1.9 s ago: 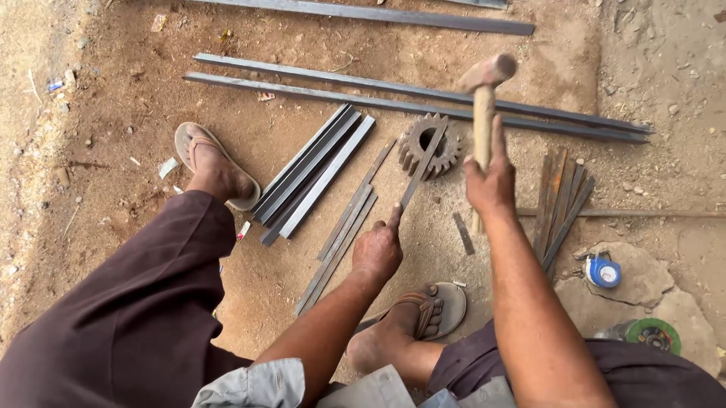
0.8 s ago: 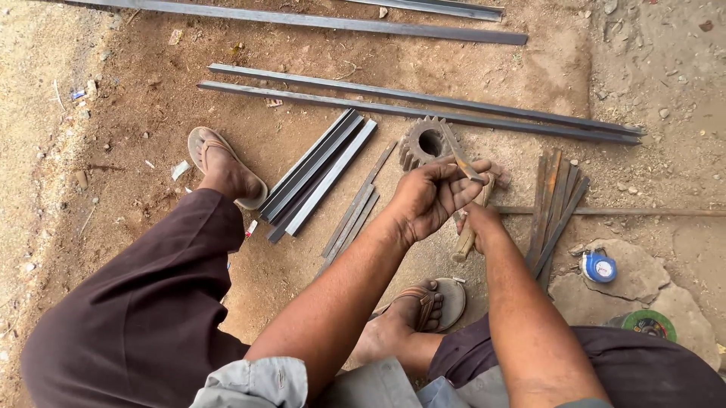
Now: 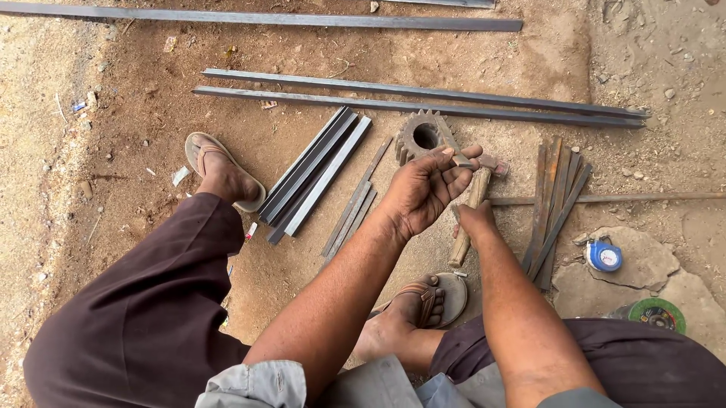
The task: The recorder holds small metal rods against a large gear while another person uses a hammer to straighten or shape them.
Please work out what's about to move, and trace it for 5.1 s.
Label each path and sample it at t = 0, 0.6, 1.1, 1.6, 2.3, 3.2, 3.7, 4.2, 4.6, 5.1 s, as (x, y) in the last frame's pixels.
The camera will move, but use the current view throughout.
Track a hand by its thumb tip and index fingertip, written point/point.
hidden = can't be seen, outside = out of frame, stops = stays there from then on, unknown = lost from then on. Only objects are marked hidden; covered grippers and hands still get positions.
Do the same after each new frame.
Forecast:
wooden-handled hammer: (476, 198) (489, 184) (468, 150) (465, 168) (467, 157) (468, 157) (468, 167) (467, 169) (464, 170) (474, 136)
flat metal strip with rust patch: (454, 147) (428, 154) (431, 143) (416, 167) (447, 147) (453, 146) (445, 167) (405, 177) (417, 171) (413, 167)
left hand: (446, 151)/(464, 150) (418, 182)/(426, 188) (414, 179)/(420, 188) (406, 211)/(403, 211) (431, 147)/(469, 158) (451, 155)/(461, 152) (440, 155)/(451, 143) (410, 192)/(402, 195) (411, 194)/(408, 187) (409, 187)/(403, 177)
right hand: (458, 205)/(474, 202) (475, 193)/(477, 189) (464, 179)/(493, 139) (462, 201)/(480, 160) (458, 188)/(461, 167) (459, 190)/(467, 162) (459, 199)/(474, 163) (459, 201)/(479, 163) (459, 204)/(478, 167) (460, 172)/(491, 126)

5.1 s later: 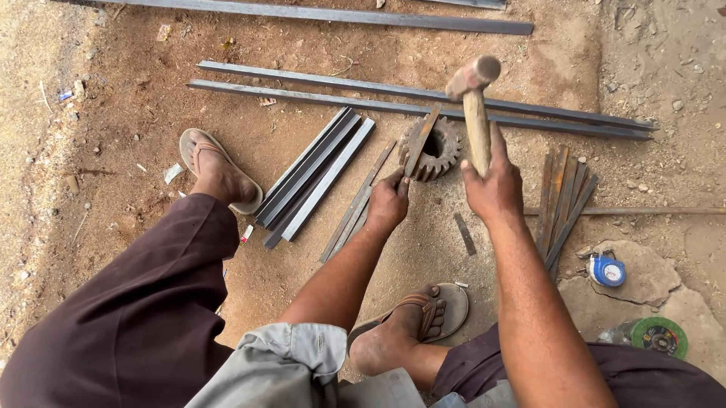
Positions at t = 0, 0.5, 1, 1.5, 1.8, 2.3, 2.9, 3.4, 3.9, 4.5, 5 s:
wooden-handled hammer: (478, 131) (470, 131) (466, 133) (460, 149) (471, 155) (471, 153) (475, 153) (469, 132) (536, 71) (500, 113) (476, 153)
flat metal strip with rust patch: (413, 161) (418, 159) (418, 164) (415, 168) (426, 181) (452, 145) (422, 172) (412, 168) (417, 163) (413, 173) (414, 177)
left hand: (407, 181)/(401, 171) (408, 190)/(404, 181) (407, 196)/(404, 187) (404, 198)/(400, 190) (423, 187)/(426, 187) (448, 145)/(456, 137) (419, 184)/(425, 187) (400, 191)/(401, 187) (392, 204)/(401, 180) (390, 214)/(397, 188) (389, 216)/(394, 190)
right hand: (462, 167)/(496, 122) (461, 176)/(492, 130) (462, 174)/(491, 129) (456, 180)/(480, 136) (459, 181)/(479, 145) (459, 179)/(472, 145) (463, 182)/(482, 143) (462, 158)/(494, 117) (500, 117)/(553, 63) (480, 161)/(519, 114) (465, 181)/(493, 138)

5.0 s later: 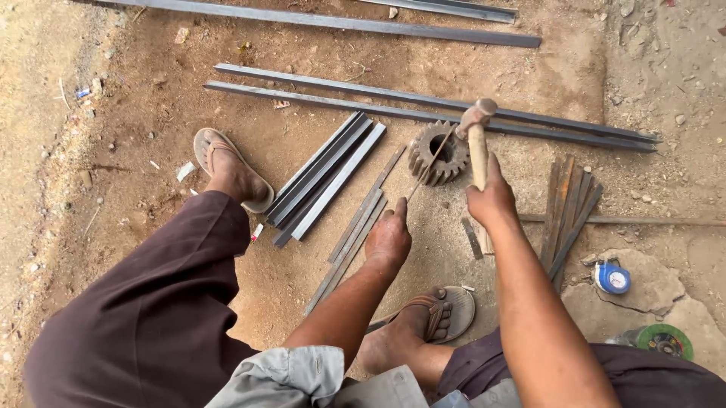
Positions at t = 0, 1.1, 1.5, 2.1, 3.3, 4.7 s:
wooden-handled hammer: (479, 161) (481, 154) (490, 131) (473, 151) (471, 162) (479, 166)
flat metal strip with rust patch: (417, 184) (467, 153) (423, 162) (419, 167) (438, 172) (451, 170)
left hand: (392, 221)/(398, 195) (457, 158)/(479, 153) (416, 190)/(413, 194) (410, 186)/(410, 192) (433, 173)/(446, 181) (446, 180)/(456, 180)
right hand: (468, 188)/(495, 146) (462, 170)/(472, 155) (478, 173)/(510, 129) (466, 191)/(488, 149) (462, 182)/(475, 169) (476, 174)/(475, 187)

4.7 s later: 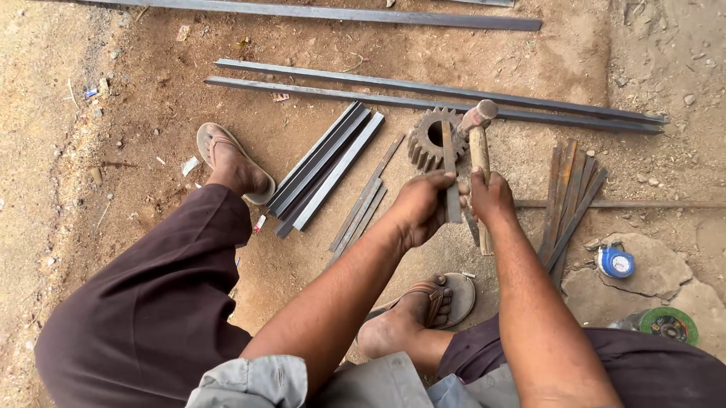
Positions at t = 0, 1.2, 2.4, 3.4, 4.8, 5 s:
wooden-handled hammer: (480, 161) (481, 155) (462, 157) (480, 188) (446, 220) (447, 215)
flat metal strip with rust patch: (450, 165) (466, 141) (420, 204) (470, 196) (592, 233) (592, 233)
flat rusty metal strip: (370, 189) (370, 189) (370, 189) (370, 189) (421, 158) (432, 175)
left hand: (445, 176)/(455, 176) (465, 150)/(475, 144) (413, 233)/(412, 222) (445, 236)/(442, 238) (394, 204)/(400, 209) (415, 205)/(433, 209)
right hand: (477, 169)/(476, 183) (471, 161)/(474, 182) (463, 165)/(470, 179) (463, 197)/(460, 203) (426, 230)/(459, 216) (429, 226)/(459, 211)

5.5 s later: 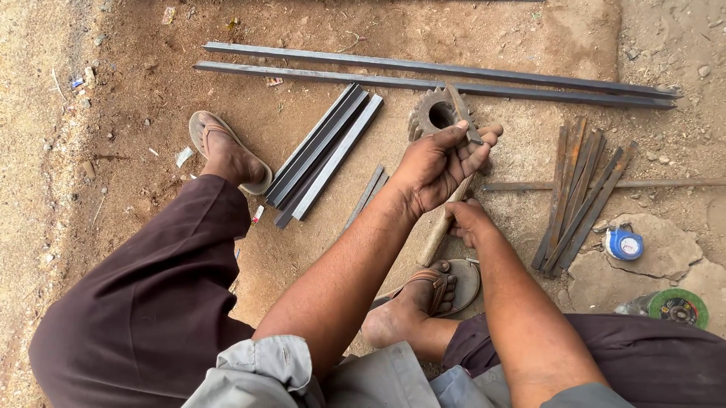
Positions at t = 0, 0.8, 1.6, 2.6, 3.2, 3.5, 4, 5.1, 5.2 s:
wooden-handled hammer: (453, 207) (534, 107) (524, 90) (481, 148) (483, 140) (478, 133) (496, 129) (482, 145) (481, 146)
flat rusty metal strip: (464, 116) (440, 122) (437, 142) (423, 157) (465, 127) (469, 120) (438, 129) (425, 151) (434, 146)
left hand: (457, 123)/(482, 127) (423, 156)/(419, 178) (416, 186)/(411, 204) (402, 205)/(398, 221) (443, 113)/(487, 145) (439, 92)/(484, 133) (425, 176)/(423, 179) (416, 202)/(419, 208) (424, 190)/(436, 195)
right hand: (445, 209)/(450, 201) (505, 146)/(534, 108) (496, 127)/(535, 91) (475, 179)/(498, 146) (470, 170)/(482, 154) (469, 164)/(463, 151) (485, 135)/(485, 140) (472, 159)/(481, 165) (470, 160)/(482, 165)

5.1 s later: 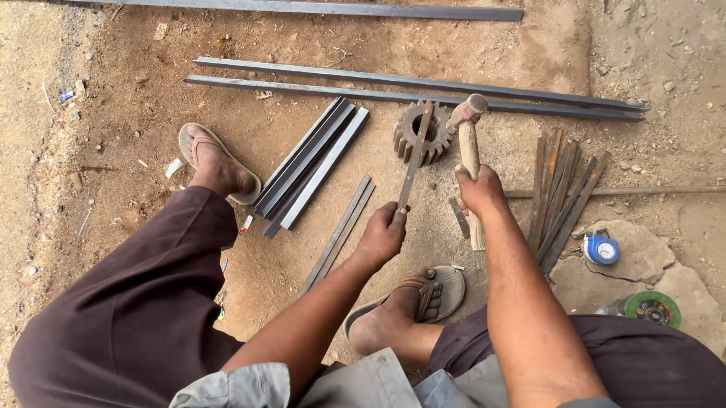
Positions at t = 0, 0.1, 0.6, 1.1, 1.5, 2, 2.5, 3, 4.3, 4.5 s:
wooden-handled hammer: (470, 156) (469, 157) (472, 146) (474, 143) (474, 154) (470, 159) (471, 154) (453, 142) (476, 88) (447, 130)
flat rusty metal strip: (414, 162) (422, 158) (460, 134) (449, 129) (449, 131) (411, 183) (411, 161) (413, 165) (408, 170) (405, 172)
left hand: (406, 211)/(409, 217) (414, 201)/(425, 205) (435, 119)/(482, 137) (451, 144)/(467, 139) (444, 135)/(461, 127) (427, 174)/(418, 182) (407, 172)/(411, 181) (409, 170)/(415, 185) (395, 195)/(401, 209) (394, 194)/(400, 209)
right hand: (461, 170)/(469, 176) (459, 171)/(470, 175) (459, 167)/(458, 164) (453, 159)/(462, 170) (461, 172)/(464, 173) (461, 174)/(474, 176) (461, 169)/(469, 177) (448, 158)/(460, 162) (456, 123)/(464, 125) (444, 145)/(453, 149)

